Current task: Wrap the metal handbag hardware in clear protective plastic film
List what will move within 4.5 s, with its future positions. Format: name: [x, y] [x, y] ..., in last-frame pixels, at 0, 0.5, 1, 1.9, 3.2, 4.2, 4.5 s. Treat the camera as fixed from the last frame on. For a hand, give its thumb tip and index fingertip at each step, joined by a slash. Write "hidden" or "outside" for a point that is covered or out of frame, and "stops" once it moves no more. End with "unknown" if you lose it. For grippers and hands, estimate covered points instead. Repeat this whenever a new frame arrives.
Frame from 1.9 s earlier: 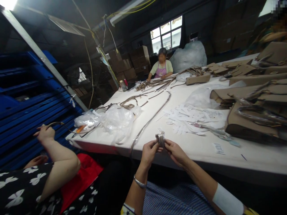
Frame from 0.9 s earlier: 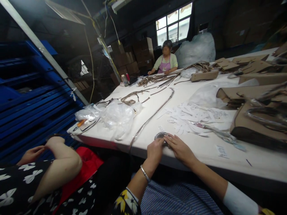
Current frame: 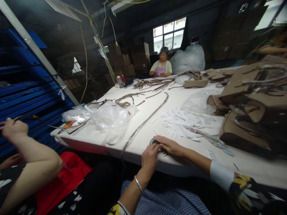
coiled tan strap in clear film: [156, 145] [158, 143] [159, 143] [158, 143] [158, 144] [151, 139] [150, 139]
white paper strip: hidden [180, 124] [183, 125] [164, 130] [182, 145] [161, 144] [158, 140]
left hand: [156, 150]/[161, 146] [156, 150]/[161, 144] [155, 151]/[161, 144] [157, 149]/[162, 146] [157, 149]/[162, 145] [152, 142]/[153, 140] [150, 142]/[151, 140]
right hand: [160, 145]/[155, 139] [182, 124]/[182, 125] [186, 127]/[184, 128] [165, 134]/[164, 135] [186, 141]/[179, 143] [167, 146]/[165, 151] [161, 141]/[158, 141]

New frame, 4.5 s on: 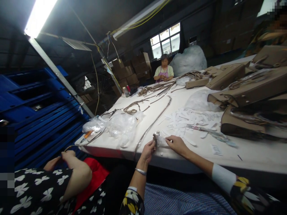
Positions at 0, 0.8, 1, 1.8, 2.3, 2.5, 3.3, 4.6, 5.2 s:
coiled tan strap in clear film: [156, 140] [156, 139] [156, 138] [162, 139] [167, 136] [166, 137] [165, 138] [164, 140] [166, 140]
white paper strip: [164, 140] [162, 141] [161, 141] [171, 148] [177, 150] [177, 149] [176, 150] [175, 150] [173, 142]
left hand: [157, 141]/[158, 141] [157, 141]/[157, 139] [156, 141]/[157, 138] [162, 141]/[163, 137] [166, 139]/[162, 132] [166, 139]/[160, 133] [166, 141]/[163, 137] [166, 144]/[167, 143] [168, 143]/[168, 143]
right hand: [166, 140]/[164, 141] [162, 139]/[160, 140] [161, 139]/[159, 140] [162, 140]/[164, 144] [167, 137]/[168, 138] [167, 137]/[169, 138] [166, 137]/[168, 139] [165, 141]/[168, 143] [179, 144]/[174, 138]

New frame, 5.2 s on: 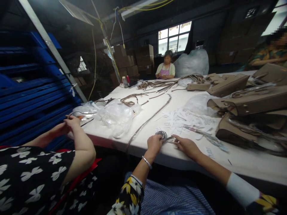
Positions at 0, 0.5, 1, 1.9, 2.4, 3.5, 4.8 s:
white paper strip: [170, 139] [168, 139] [162, 133] [161, 134] [162, 136] [164, 134] [165, 140]
left hand: [164, 140]/[164, 140] [164, 140]/[163, 139] [164, 137]/[165, 137] [160, 134]/[160, 134] [161, 136]/[162, 135] [163, 135]/[162, 136] [161, 140]/[157, 132]
right hand: [175, 143]/[171, 136] [173, 141]/[171, 141] [165, 135]/[163, 137] [163, 136]/[162, 139] [163, 135]/[163, 139] [165, 136]/[162, 132] [169, 135]/[166, 132]

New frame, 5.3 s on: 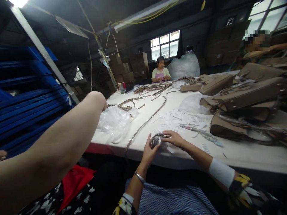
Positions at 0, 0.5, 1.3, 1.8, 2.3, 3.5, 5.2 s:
coiled tan strap in clear film: [157, 140] [164, 142] [168, 142] outside hidden hidden hidden
long tan strap in clear film: [146, 123] [146, 123] [146, 123] [146, 123] hidden [155, 150] [148, 160]
white paper strip: [159, 140] [169, 146] hidden hidden hidden hidden hidden
left hand: [160, 145]/[152, 133] [164, 143]/[155, 132] [164, 139]/[164, 136] [161, 130]/[159, 126] unknown
right hand: [161, 139]/[161, 135] [172, 146]/[172, 147] [174, 143]/[172, 135] [277, 101]/[266, 101] [195, 137]/[192, 136] [149, 136]/[149, 136] [150, 171]/[149, 155]

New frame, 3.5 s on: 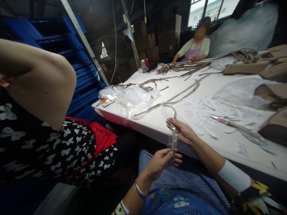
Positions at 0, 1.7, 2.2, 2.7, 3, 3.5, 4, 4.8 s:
long tan strap in clear film: [174, 134] [164, 141] [148, 154] [136, 144] [141, 155] [141, 158] [145, 163] [150, 147]
left hand: [174, 153]/[179, 152] [160, 156]/[159, 142] [151, 142]/[155, 132] unknown
right hand: [171, 120]/[171, 119] [168, 151]/[167, 137] [195, 197]/[174, 150] [162, 156]/[147, 131] [132, 160]/[128, 144] [130, 163]/[130, 146] [139, 174]/[143, 184] [142, 145]/[137, 141]

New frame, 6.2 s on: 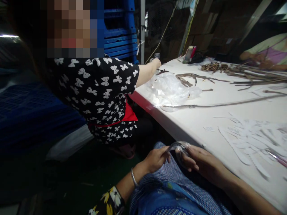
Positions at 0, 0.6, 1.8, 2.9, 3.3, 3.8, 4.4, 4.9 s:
long tan strap in clear film: [178, 149] [178, 142] [180, 148] [193, 139] [182, 155] [189, 174] [245, 146] [234, 161]
left hand: [169, 154]/[174, 148] [166, 150]/[169, 161] [173, 152]/[175, 164] [182, 161]/[184, 171] [166, 142]/[166, 147] [176, 157]/[183, 155] [219, 159]/[220, 163] [230, 166]/[229, 180]
right hand: [188, 147]/[182, 158] [178, 149]/[171, 145] [181, 158]/[175, 152] [192, 145]/[185, 138] [184, 163]/[185, 167] [193, 174]/[191, 189] [247, 154]/[234, 140] [230, 179]/[226, 157]

